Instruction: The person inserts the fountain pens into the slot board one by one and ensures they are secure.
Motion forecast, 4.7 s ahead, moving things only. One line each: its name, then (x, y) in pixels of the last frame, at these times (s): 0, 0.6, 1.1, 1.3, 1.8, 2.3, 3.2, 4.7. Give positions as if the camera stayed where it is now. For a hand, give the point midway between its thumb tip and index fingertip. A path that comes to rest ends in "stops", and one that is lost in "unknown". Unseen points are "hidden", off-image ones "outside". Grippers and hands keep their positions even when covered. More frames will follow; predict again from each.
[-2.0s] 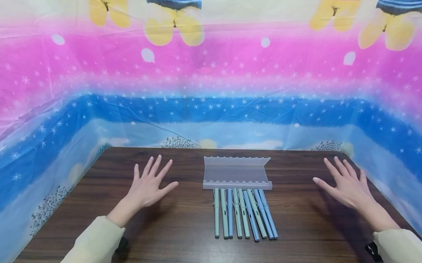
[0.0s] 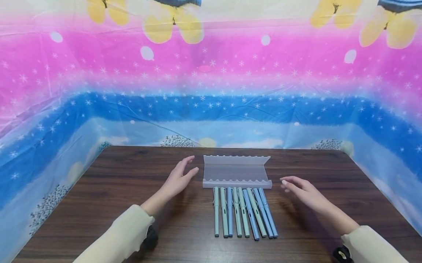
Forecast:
blue fountain pen: (268, 213) (268, 213) (268, 213) (268, 213) (268, 212) (273, 216) (276, 216) (273, 181)
left hand: (193, 161) (194, 157) (197, 155) (198, 154) (200, 153) stops
right hand: (275, 179) (268, 184) (260, 188) (258, 189) (257, 189) (257, 192) (258, 191) (266, 159)

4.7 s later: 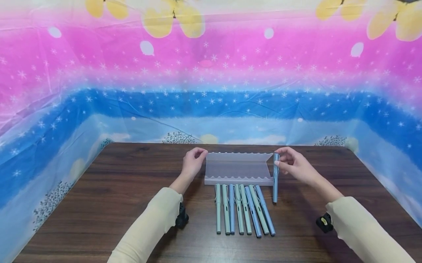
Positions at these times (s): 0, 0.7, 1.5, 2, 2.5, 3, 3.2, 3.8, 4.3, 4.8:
blue fountain pen: (276, 178) (275, 162) (271, 158) stops
right hand: (268, 156) (269, 142) (266, 143) (265, 144) (263, 143) (261, 142) (261, 142) (264, 140) (269, 140) (270, 150)

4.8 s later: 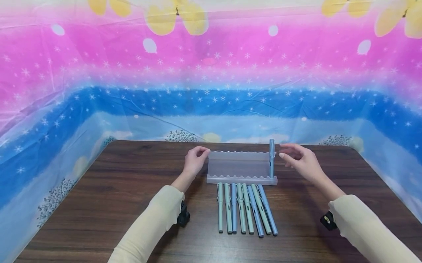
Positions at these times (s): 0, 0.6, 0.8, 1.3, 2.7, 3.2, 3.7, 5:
blue fountain pen: (268, 209) (268, 209) (268, 209) (268, 209) (281, 211) (277, 203) (276, 196) (273, 163)
right hand: (273, 149) (263, 169) (259, 178) (254, 185) (257, 189) (258, 178) (260, 172) (264, 142)

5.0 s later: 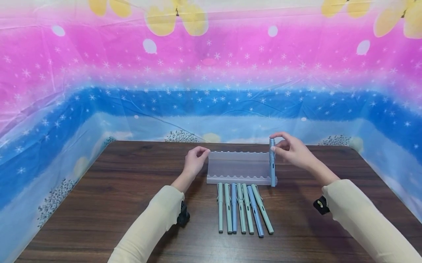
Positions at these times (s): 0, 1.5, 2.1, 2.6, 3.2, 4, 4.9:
blue fountain pen: (273, 163) (267, 160) stops
right hand: (264, 142) (259, 145) (258, 147) (258, 145) (258, 144) (254, 163) (250, 185)

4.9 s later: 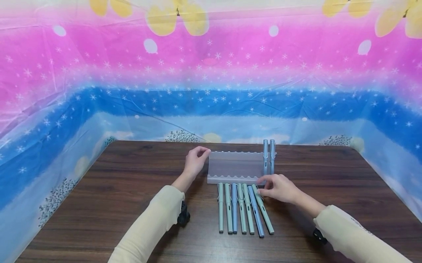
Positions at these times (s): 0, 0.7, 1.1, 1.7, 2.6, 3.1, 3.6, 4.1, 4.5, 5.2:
pale green fountain pen: (263, 208) (263, 209) (269, 210) (273, 212) (273, 212) (271, 209) (271, 203) (270, 193) (269, 186) (266, 170)
right hand: (251, 185) (252, 189) (252, 190) (251, 190) (251, 190) (250, 186) (251, 179) (252, 169) (254, 162) (255, 149)

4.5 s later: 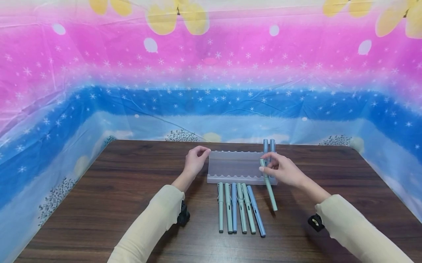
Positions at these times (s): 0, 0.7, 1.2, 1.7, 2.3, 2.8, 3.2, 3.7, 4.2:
pale green fountain pen: (269, 186) (266, 169) (264, 161) (263, 155) (261, 158) stops
right hand: (254, 161) (255, 149) (256, 141) (256, 138) (254, 142) (253, 145) stops

